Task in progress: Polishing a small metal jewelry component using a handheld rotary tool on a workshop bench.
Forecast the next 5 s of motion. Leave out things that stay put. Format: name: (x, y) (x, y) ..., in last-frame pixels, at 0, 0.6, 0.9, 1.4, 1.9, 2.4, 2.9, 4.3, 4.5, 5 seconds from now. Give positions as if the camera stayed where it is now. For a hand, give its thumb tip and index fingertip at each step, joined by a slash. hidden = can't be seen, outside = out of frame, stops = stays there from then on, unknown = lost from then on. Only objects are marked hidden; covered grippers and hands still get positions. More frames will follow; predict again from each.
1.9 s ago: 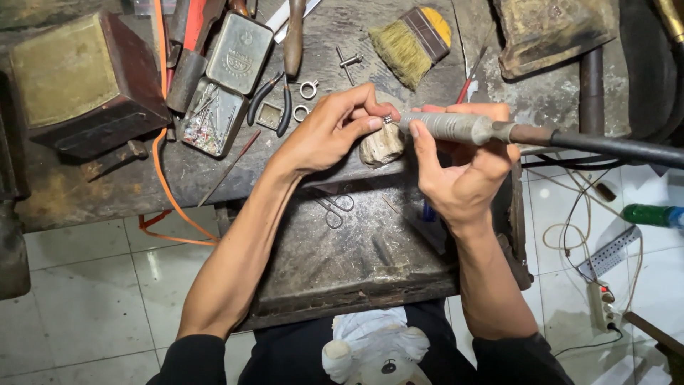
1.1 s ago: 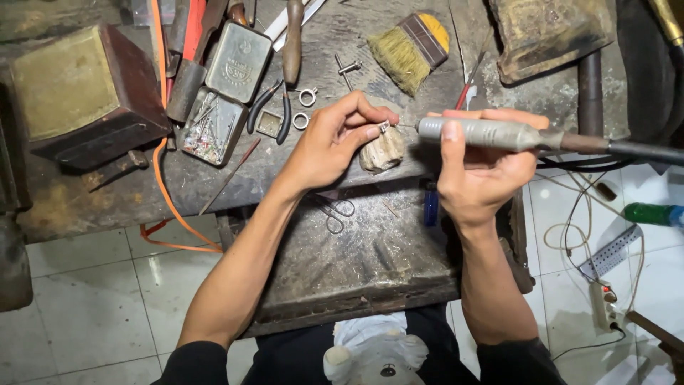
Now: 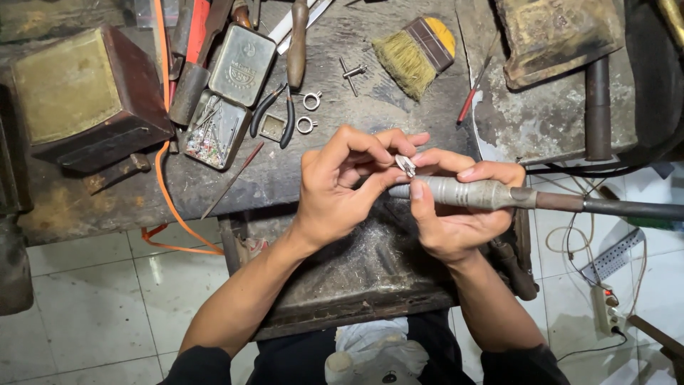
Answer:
gray rotary tool handpiece: (468, 194) (481, 143) (480, 143) (476, 143) (471, 144) (468, 145) (462, 143) (505, 145) (501, 90) outside
small silver ring: (405, 166) (384, 133) (390, 131) (393, 132) (391, 132) (392, 131) (393, 132) (390, 132) stops
left hand: (405, 171)/(381, 165) (378, 133)/(393, 124) (386, 131)/(398, 121) (388, 134)/(381, 136) (388, 134)/(382, 137) (388, 133)/(379, 136) (389, 132)/(372, 135) (386, 133)/(376, 135) (384, 134)/(387, 133) (378, 133)/(386, 130)
right hand: (416, 182)/(467, 180) (449, 137)/(490, 130) (448, 134)/(485, 128) (443, 136)/(480, 127) (439, 135)/(478, 130) (434, 135)/(472, 133) (416, 131)/(454, 129) (470, 125)/(512, 122) (472, 71)/(510, 69) outside

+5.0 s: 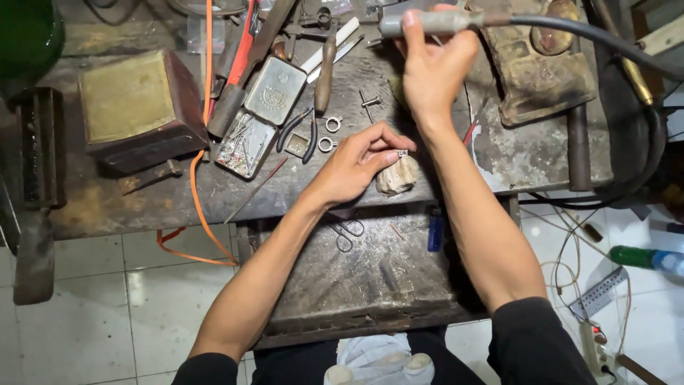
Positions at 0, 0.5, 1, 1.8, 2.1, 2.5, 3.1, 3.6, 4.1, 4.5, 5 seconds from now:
gray rotary tool handpiece: (430, 22) (422, 15) (527, 99) (504, 159) (500, 160) (499, 164) (490, 167) (477, 173) (473, 175) (481, 179) (484, 178)
left hand: (395, 154)/(403, 151) (397, 153)/(408, 149) (403, 151)/(411, 149) (394, 131)/(389, 142) (394, 129)/(391, 141) (411, 148)/(412, 145) (405, 151)/(413, 145) (411, 157)/(408, 153) (413, 158)/(409, 156) (414, 162)/(409, 156) (408, 153)/(416, 147)
right hand: (410, 14)/(430, 11) (404, 7)/(417, 16) (508, 87)/(553, 79) (488, 148)/(523, 142) (484, 150)/(520, 143) (482, 149)/(517, 148) (463, 147)/(501, 151) (441, 158)/(485, 163) (443, 156)/(486, 163) (448, 158)/(489, 166) (451, 161)/(489, 168)

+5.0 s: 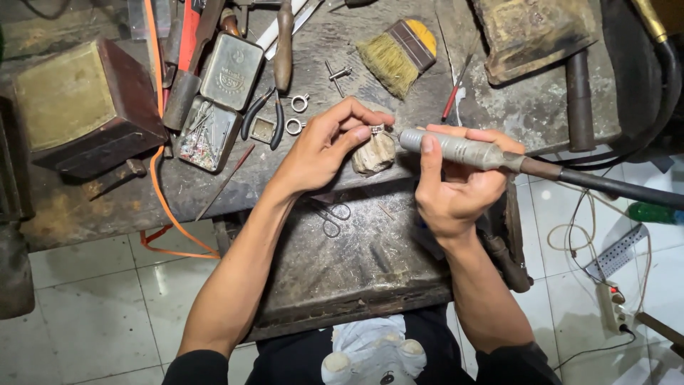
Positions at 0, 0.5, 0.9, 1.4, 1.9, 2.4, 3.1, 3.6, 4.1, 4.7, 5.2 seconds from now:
gray rotary tool handpiece: (457, 149) (457, 148) (457, 147) (454, 145) (452, 145) (449, 142) (451, 137) (452, 136) (500, 123) outside outside
left hand: (372, 128)/(382, 121) (371, 130)/(377, 121) (372, 131)/(377, 121) (372, 132)/(373, 124) (372, 131)/(373, 123) (372, 130)/(372, 126) (373, 132)/(373, 126) (373, 131)/(373, 126) (370, 129)/(362, 136) (366, 129)/(362, 133) (365, 129)/(365, 130)
right hand: (419, 132)/(462, 137) (417, 130)/(458, 135) (418, 128)/(460, 133) (417, 127)/(460, 130) (419, 127)/(462, 129) (409, 128)/(458, 125) (406, 128)/(455, 123) (405, 134)/(453, 127) (477, 102)/(514, 99) outside outside

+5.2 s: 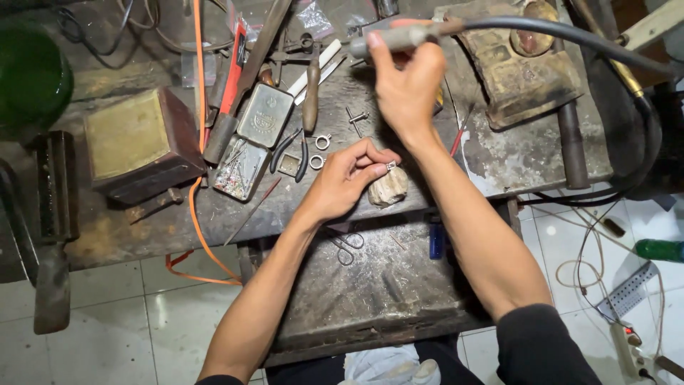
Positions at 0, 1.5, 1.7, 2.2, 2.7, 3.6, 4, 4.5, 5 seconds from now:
gray rotary tool handpiece: (397, 40) (457, 178) (452, 179) (458, 176) (473, 179) (459, 182) (455, 173) (452, 172) (467, 177)
right hand: (374, 35)/(388, 29) (427, 166)/(453, 167) (415, 167)/(440, 167) (419, 167)/(450, 167) (437, 167)/(461, 166) (423, 170)/(448, 171) (419, 166)/(446, 164) (424, 167)/(451, 163) (435, 162)/(464, 162)

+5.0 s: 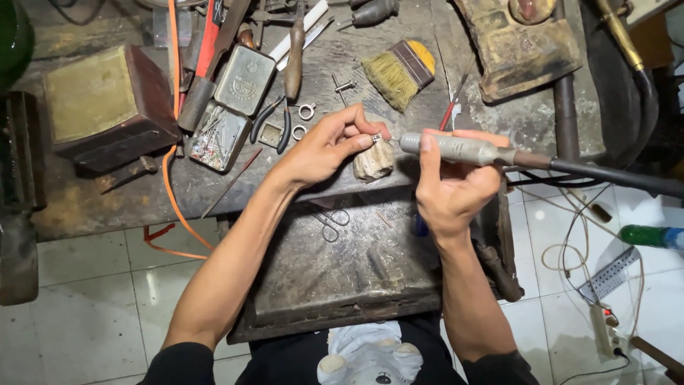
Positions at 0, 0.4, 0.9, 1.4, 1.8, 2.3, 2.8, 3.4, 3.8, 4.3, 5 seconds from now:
gray rotary tool handpiece: (453, 149) (447, 147) (445, 149) (445, 146) (441, 146) (460, 147) (463, 140) (415, 39) outside (450, 72) (460, 131)
right hand: (421, 132)/(451, 133) (417, 141)/(442, 142) (411, 132)/(436, 136) (427, 162)/(454, 160) (405, 142)/(437, 141) (425, 129)/(457, 129) (443, 125)/(477, 124) (398, 32)/(426, 28) outside (431, 60)/(459, 48) (446, 125)/(478, 112)

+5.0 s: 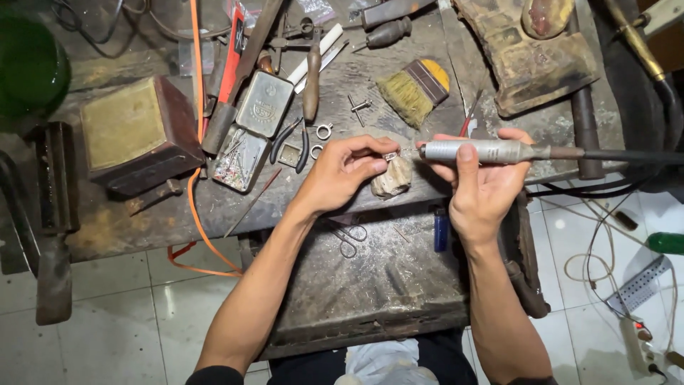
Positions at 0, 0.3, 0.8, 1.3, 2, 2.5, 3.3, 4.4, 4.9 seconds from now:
gray rotary tool handpiece: (479, 152) (477, 158) (470, 161) (467, 160) (466, 161) (463, 163) (463, 163) (461, 162) (460, 158)
right hand: (464, 146)/(496, 133) (461, 143)/(495, 136) (460, 150)/(490, 145) (451, 150)/(481, 145) (445, 152)/(484, 146) (441, 154)/(480, 149) (438, 153)/(478, 151) (432, 150)/(478, 147) (426, 149)/(477, 143)

